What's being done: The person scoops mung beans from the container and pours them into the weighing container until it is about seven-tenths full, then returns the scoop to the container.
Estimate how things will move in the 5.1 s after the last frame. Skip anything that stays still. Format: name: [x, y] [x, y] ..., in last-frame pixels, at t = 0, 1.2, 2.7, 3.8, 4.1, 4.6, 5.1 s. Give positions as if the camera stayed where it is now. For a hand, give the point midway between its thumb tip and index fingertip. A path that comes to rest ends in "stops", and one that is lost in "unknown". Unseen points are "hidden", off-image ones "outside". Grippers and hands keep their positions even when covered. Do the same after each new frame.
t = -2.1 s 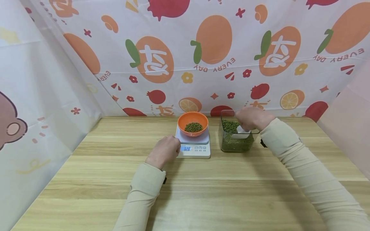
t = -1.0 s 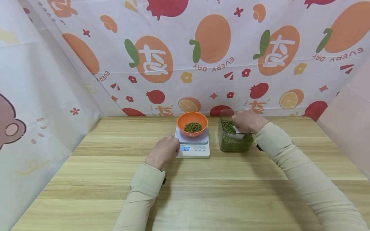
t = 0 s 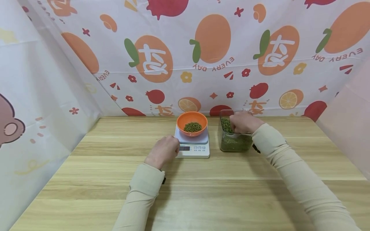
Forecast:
white plastic scoop: [232, 134] [231, 133] [230, 130] [232, 125] [233, 124] [234, 124] [235, 122]
right hand: [228, 130] [228, 130] [228, 130] [232, 128] [233, 127] stops

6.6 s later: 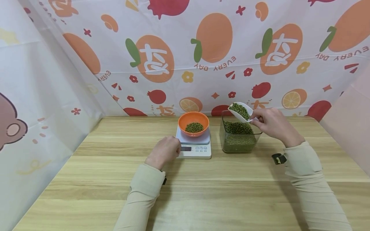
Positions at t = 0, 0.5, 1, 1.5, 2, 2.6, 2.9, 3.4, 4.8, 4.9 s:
white plastic scoop: [241, 112] [241, 112] [238, 111] [235, 109] [232, 109] [227, 108] [225, 109] [221, 111] [211, 114] [210, 115]
right hand: [242, 122] [242, 121] [240, 119] [236, 118] [233, 117] [228, 117] [226, 117] [222, 118] [210, 119] [209, 120]

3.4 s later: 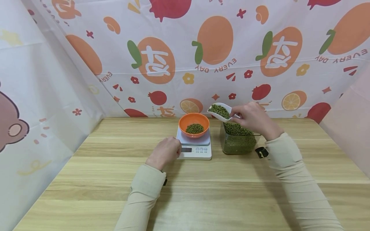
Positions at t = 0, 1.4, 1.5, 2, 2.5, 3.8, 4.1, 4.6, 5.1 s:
white plastic scoop: [221, 112] [211, 115] [211, 116] [209, 120] [209, 120] [208, 115] stops
right hand: [222, 119] [211, 120] [210, 121] [207, 122] [206, 121] [205, 117] [206, 117] [206, 116] [204, 113]

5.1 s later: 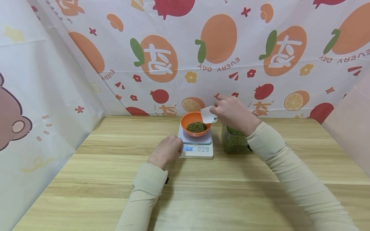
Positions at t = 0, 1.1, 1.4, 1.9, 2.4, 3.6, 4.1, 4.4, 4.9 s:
white plastic scoop: [209, 115] [207, 119] [210, 113] [214, 109] [221, 105] [234, 106] [240, 111] [241, 113] [243, 117]
right hand: [206, 112] [203, 117] [207, 113] [213, 113] [222, 109] [235, 107] [240, 111] [241, 112] [242, 116]

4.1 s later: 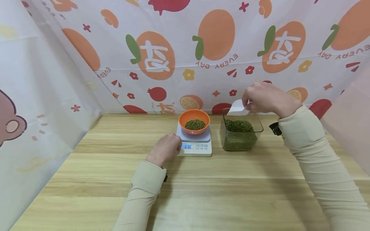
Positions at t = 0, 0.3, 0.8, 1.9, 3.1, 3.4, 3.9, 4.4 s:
white plastic scoop: [238, 108] [239, 111] [241, 115] [244, 127] [245, 132] [244, 132] stops
right hand: [238, 108] [240, 110] [241, 114] [241, 125] [240, 130] [240, 131] [240, 130] [237, 130]

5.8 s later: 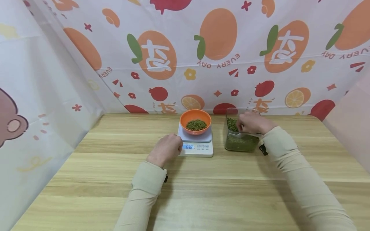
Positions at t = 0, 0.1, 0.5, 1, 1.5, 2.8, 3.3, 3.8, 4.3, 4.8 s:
white plastic scoop: [236, 133] [236, 134] [236, 133] [235, 133] [235, 132] [236, 127] [237, 124] [239, 123] [240, 122] [244, 120]
right hand: [233, 130] [233, 130] [232, 130] [231, 131] [231, 131] [233, 130] [234, 128] [237, 128] [241, 127] [244, 127]

